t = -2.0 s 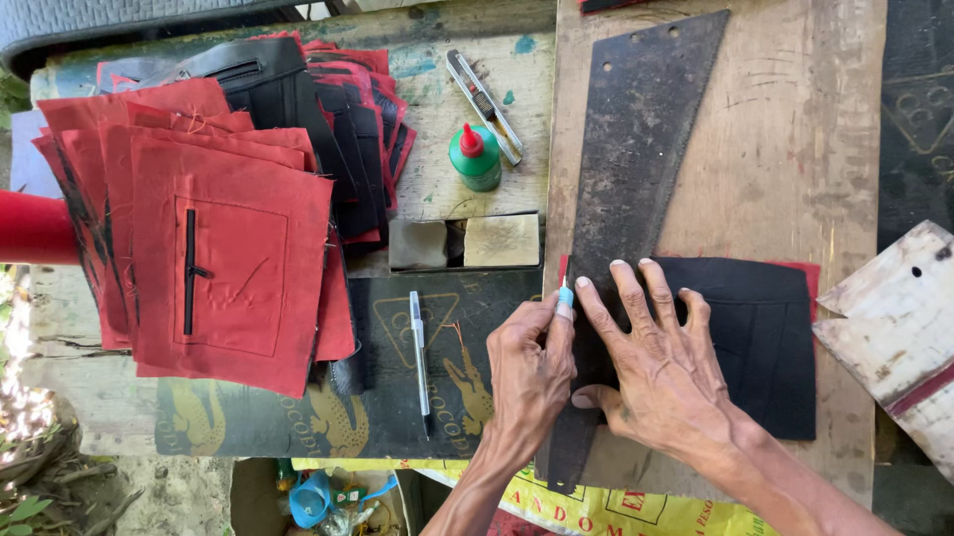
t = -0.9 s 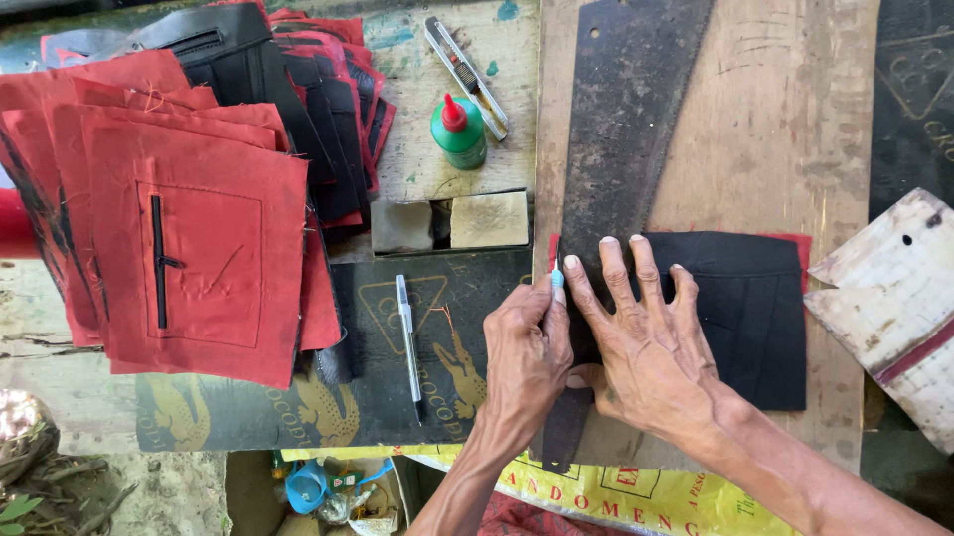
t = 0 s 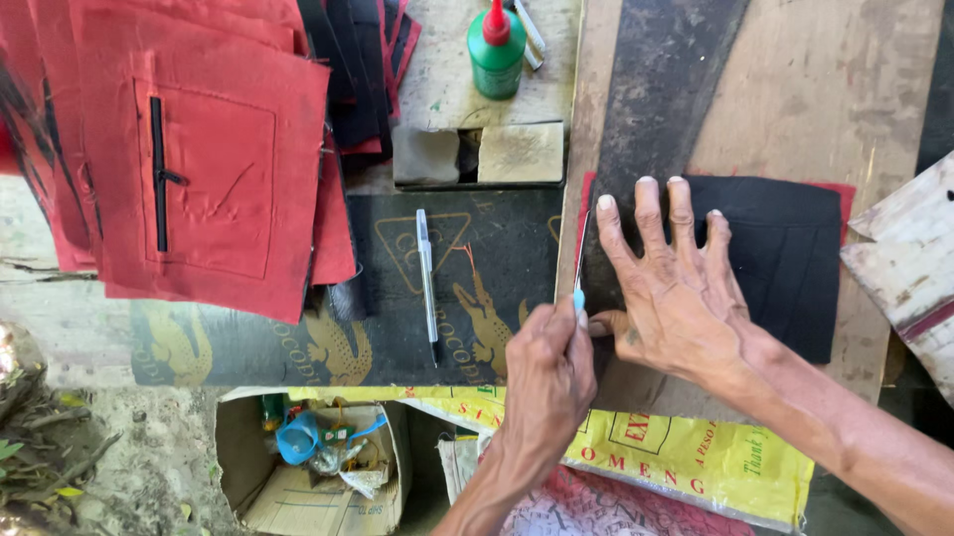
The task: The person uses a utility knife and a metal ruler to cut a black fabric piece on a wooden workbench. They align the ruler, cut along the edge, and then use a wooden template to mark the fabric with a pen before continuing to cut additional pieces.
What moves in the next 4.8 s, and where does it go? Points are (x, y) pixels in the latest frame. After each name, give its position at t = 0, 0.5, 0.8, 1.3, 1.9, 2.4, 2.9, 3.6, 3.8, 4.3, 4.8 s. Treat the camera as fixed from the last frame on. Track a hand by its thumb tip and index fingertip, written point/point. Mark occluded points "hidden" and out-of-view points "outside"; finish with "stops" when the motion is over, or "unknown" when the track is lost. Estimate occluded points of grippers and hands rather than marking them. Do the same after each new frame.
light blue utility knife: (578, 299) (560, 380) (573, 249) (591, 210) (587, 233) (582, 256) (570, 339) (564, 371) (549, 395) (490, 375) (551, 377)
rusty saw blade straightedge: (644, 131) (646, 114) (652, 126) (665, 114) (656, 109) (653, 113) (648, 117) (650, 115) (649, 108) (638, 99) (651, 113)
black fabric piece with red lining: (713, 268) (713, 268) (713, 268) (713, 268) (713, 268) (713, 268) (713, 268) (713, 268) (713, 268) (713, 297) (690, 252)
left hand: (576, 319)/(580, 317) (558, 408)/(560, 374) (574, 266)/(582, 246) (592, 216)/(593, 215) (585, 249)/(589, 254) (580, 280)/(589, 276) (569, 365)/(577, 337) (562, 397)/(562, 371) (563, 402)/(546, 383) (526, 385)/(508, 364) (583, 383)/(575, 375)
right hand: (600, 327)/(602, 196) (591, 321)/(607, 192) (605, 327)/(598, 195) (604, 325)/(603, 192) (613, 317)/(602, 185) (614, 312)/(603, 185) (599, 316)/(602, 188) (596, 311)/(605, 187) (598, 310)/(605, 187) (698, 280)/(734, 189) (754, 262)/(793, 215)

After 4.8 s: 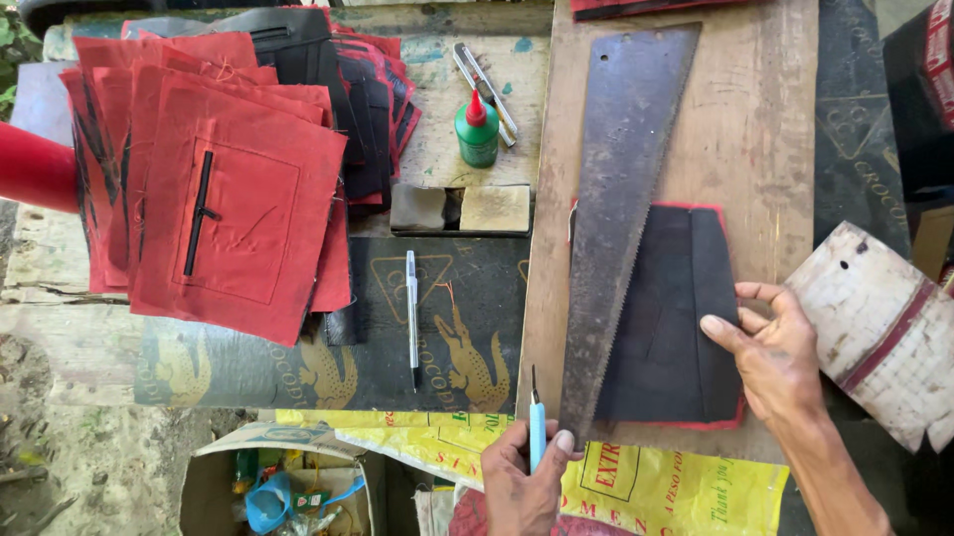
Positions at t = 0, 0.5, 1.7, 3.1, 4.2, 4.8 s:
light blue utility knife: (537, 427) (533, 432) (510, 443) (515, 439) stops
black fabric piece with red lining: (656, 316) (642, 296) stops
left hand: (566, 432)/(559, 426) (563, 439)/(553, 431) (553, 446)/(531, 452) (557, 439)/(540, 444) stops
right hand: (708, 323)/(736, 286) (691, 309)/(725, 274) (588, 278)/(602, 224) (584, 281)/(600, 223) (588, 278)/(591, 217) (585, 282)/(591, 213)

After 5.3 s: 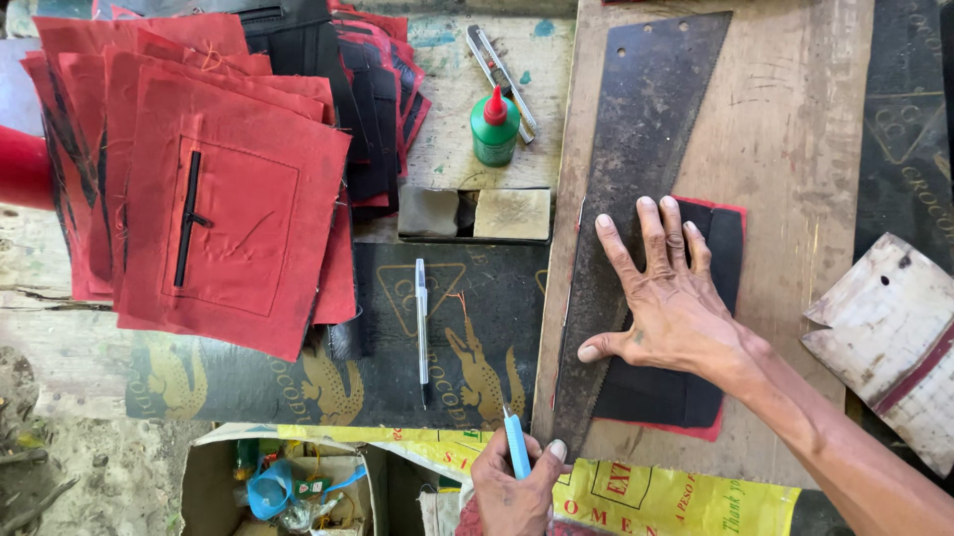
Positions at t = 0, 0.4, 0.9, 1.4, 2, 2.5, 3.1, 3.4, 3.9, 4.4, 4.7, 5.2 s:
light blue utility knife: (516, 441) (514, 439) (515, 442) (514, 440) (513, 443) (557, 284) (574, 233) (573, 230) (575, 236) (566, 312) (566, 311) (562, 362)
left hand: (556, 445)/(539, 452) (557, 444)/(539, 454) (558, 445)/(540, 453) (558, 445)/(540, 452) (557, 445)/(539, 454) (557, 297)/(565, 280) (575, 237)/(576, 228) (573, 235)/(573, 230) (576, 246)/(575, 251) (564, 321)/(569, 320) (564, 325)/(569, 324) (559, 380)/(564, 374)
right hand: (584, 358)/(602, 217) (585, 357)/(601, 217) (585, 359)/(604, 221) (583, 358)/(605, 221) (574, 352)/(600, 216) (593, 355)/(590, 228) (584, 355)/(592, 221) (581, 353)/(590, 222) (583, 351)/(587, 226) (586, 352)/(592, 229) stops

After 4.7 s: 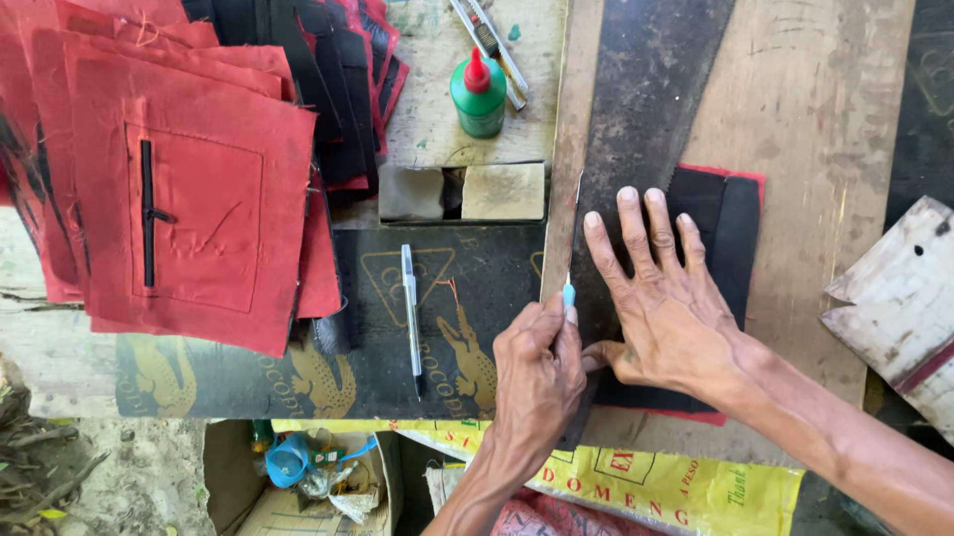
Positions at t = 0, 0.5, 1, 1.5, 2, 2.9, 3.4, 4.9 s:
light blue utility knife: (568, 296) (564, 350) (550, 437) (520, 417) (584, 212) (576, 235) (567, 295) (559, 387)
rusty saw blade straightedge: (632, 146) (632, 143) (635, 143) (632, 161) (639, 164) (633, 156) (632, 146) (635, 145)
left hand: (565, 312)/(571, 310) (561, 369)/(567, 363) (550, 454)/(547, 430) (522, 436)/(526, 409) (584, 220)/(585, 215) (576, 253)/(582, 257) (565, 318)/(575, 312) (559, 415)/(560, 380)
right hand: (601, 352)/(591, 208) (583, 356)/(598, 206) (577, 355)/(595, 206) (579, 356)/(592, 210) (595, 353)/(600, 200) (613, 342)/(594, 201) (596, 345)/(584, 214) (577, 355)/(592, 204)

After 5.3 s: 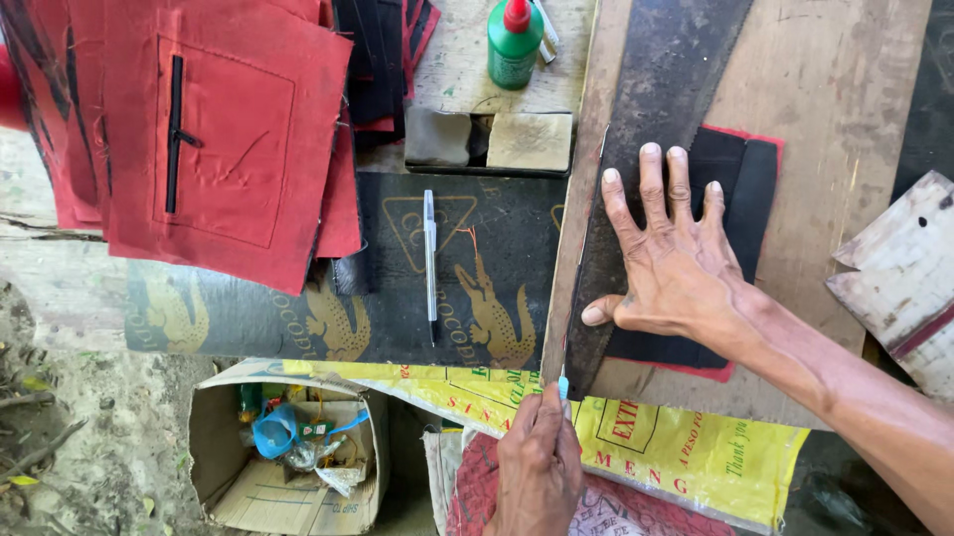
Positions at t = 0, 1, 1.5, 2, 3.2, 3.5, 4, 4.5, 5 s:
light blue utility knife: (563, 387) (580, 260) (582, 258) (571, 325) (498, 378) (555, 385) (532, 402) (529, 399) (524, 400)
rusty saw blade straightedge: (654, 110) (653, 112) (654, 111) (652, 111) (631, 125) (655, 124) (657, 140) (655, 144) (652, 134)
black fabric piece with red lining: (674, 247) (674, 247) (674, 247) (674, 247) (660, 287) (719, 248) (704, 265) stops
left hand: (562, 414)/(557, 380) (578, 274)/(582, 261) (583, 270)/(587, 273) (567, 349)/(575, 337) (528, 380)/(520, 369) (583, 389)/(574, 380) (564, 400)/(548, 397) (564, 398)/(545, 397) (562, 400)/(541, 401)
right hand: (588, 320)/(610, 172) (596, 315)/(606, 168) (602, 312)/(605, 168) (591, 320)/(606, 168) (703, 246)/(751, 176) (815, 284)/(835, 250) (780, 324)/(805, 291) (652, 217)/(677, 158) (625, 212)/(642, 159)

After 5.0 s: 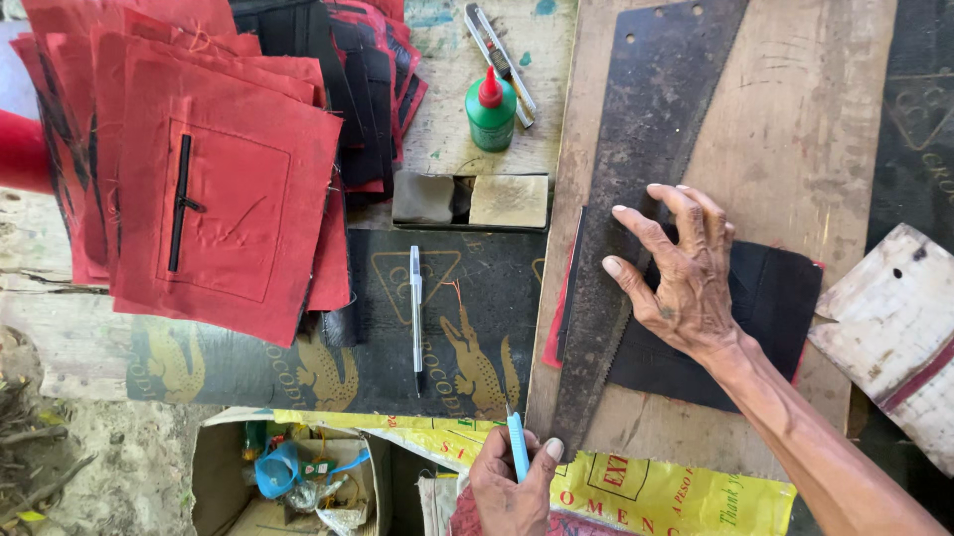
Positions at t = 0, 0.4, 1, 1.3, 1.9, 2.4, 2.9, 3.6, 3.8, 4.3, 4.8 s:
light blue utility knife: (517, 442) (520, 444) (520, 443) (519, 443) (521, 441) (522, 444) (519, 467) (509, 441) stops
left hand: (555, 443)/(534, 443) (558, 444)/(539, 446) (559, 441)/(540, 450) (559, 438)/(539, 451) (564, 442)/(542, 451) (566, 445)/(541, 452) (569, 476)/(537, 473) (562, 442)/(530, 452) stops

